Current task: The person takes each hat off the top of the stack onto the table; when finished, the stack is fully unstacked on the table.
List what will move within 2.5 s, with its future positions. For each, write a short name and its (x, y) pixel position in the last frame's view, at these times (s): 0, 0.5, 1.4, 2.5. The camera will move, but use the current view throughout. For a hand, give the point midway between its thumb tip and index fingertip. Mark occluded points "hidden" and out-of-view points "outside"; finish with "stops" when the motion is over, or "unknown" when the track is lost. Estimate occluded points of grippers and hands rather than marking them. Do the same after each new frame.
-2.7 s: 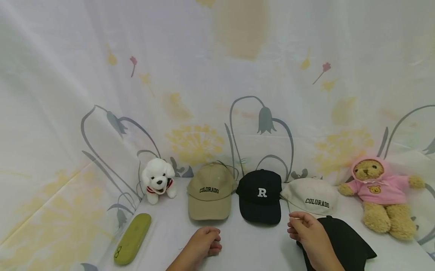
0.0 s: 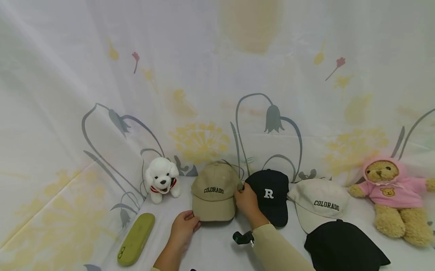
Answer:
khaki COLORADO cap: (214, 192) (214, 193) (214, 202) (219, 215)
left hand: (198, 213) (199, 214) (198, 223) (199, 239)
right hand: (242, 185) (242, 185) (243, 192) (250, 204)

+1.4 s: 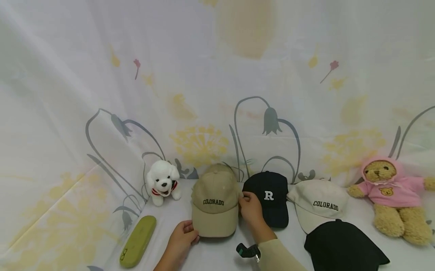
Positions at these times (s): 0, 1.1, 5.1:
khaki COLORADO cap: (215, 203) (219, 216) (268, 241)
left hand: (199, 225) (200, 240) unknown
right hand: (242, 194) (250, 205) (295, 244)

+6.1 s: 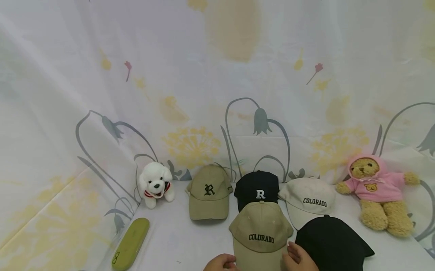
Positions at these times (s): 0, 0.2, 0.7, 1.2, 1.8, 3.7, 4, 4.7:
left hand: (239, 263) (233, 259) (202, 234) (190, 223) (190, 218) (192, 210) (192, 210) (194, 213)
right hand: (287, 247) (288, 243) (281, 215) (264, 189) (243, 173) unknown

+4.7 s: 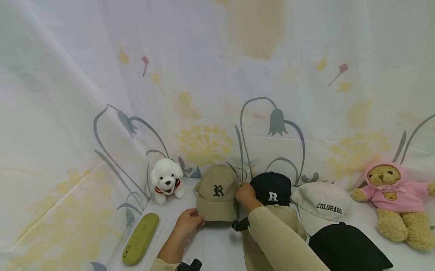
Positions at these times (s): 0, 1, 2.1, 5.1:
khaki cap with black letter R: (217, 193) (214, 199) (208, 209) (211, 245)
left hand: (204, 212) (199, 220) (192, 233) unknown
right hand: (241, 189) (240, 192) (235, 197) (243, 231)

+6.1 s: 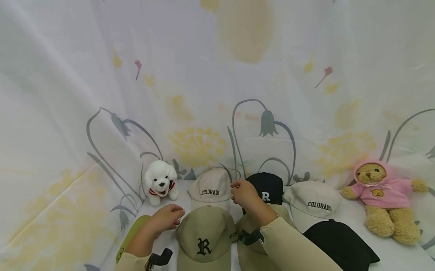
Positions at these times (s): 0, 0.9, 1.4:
left hand: (186, 209) (195, 199) (196, 199)
right hand: (234, 187) (231, 200) (229, 202)

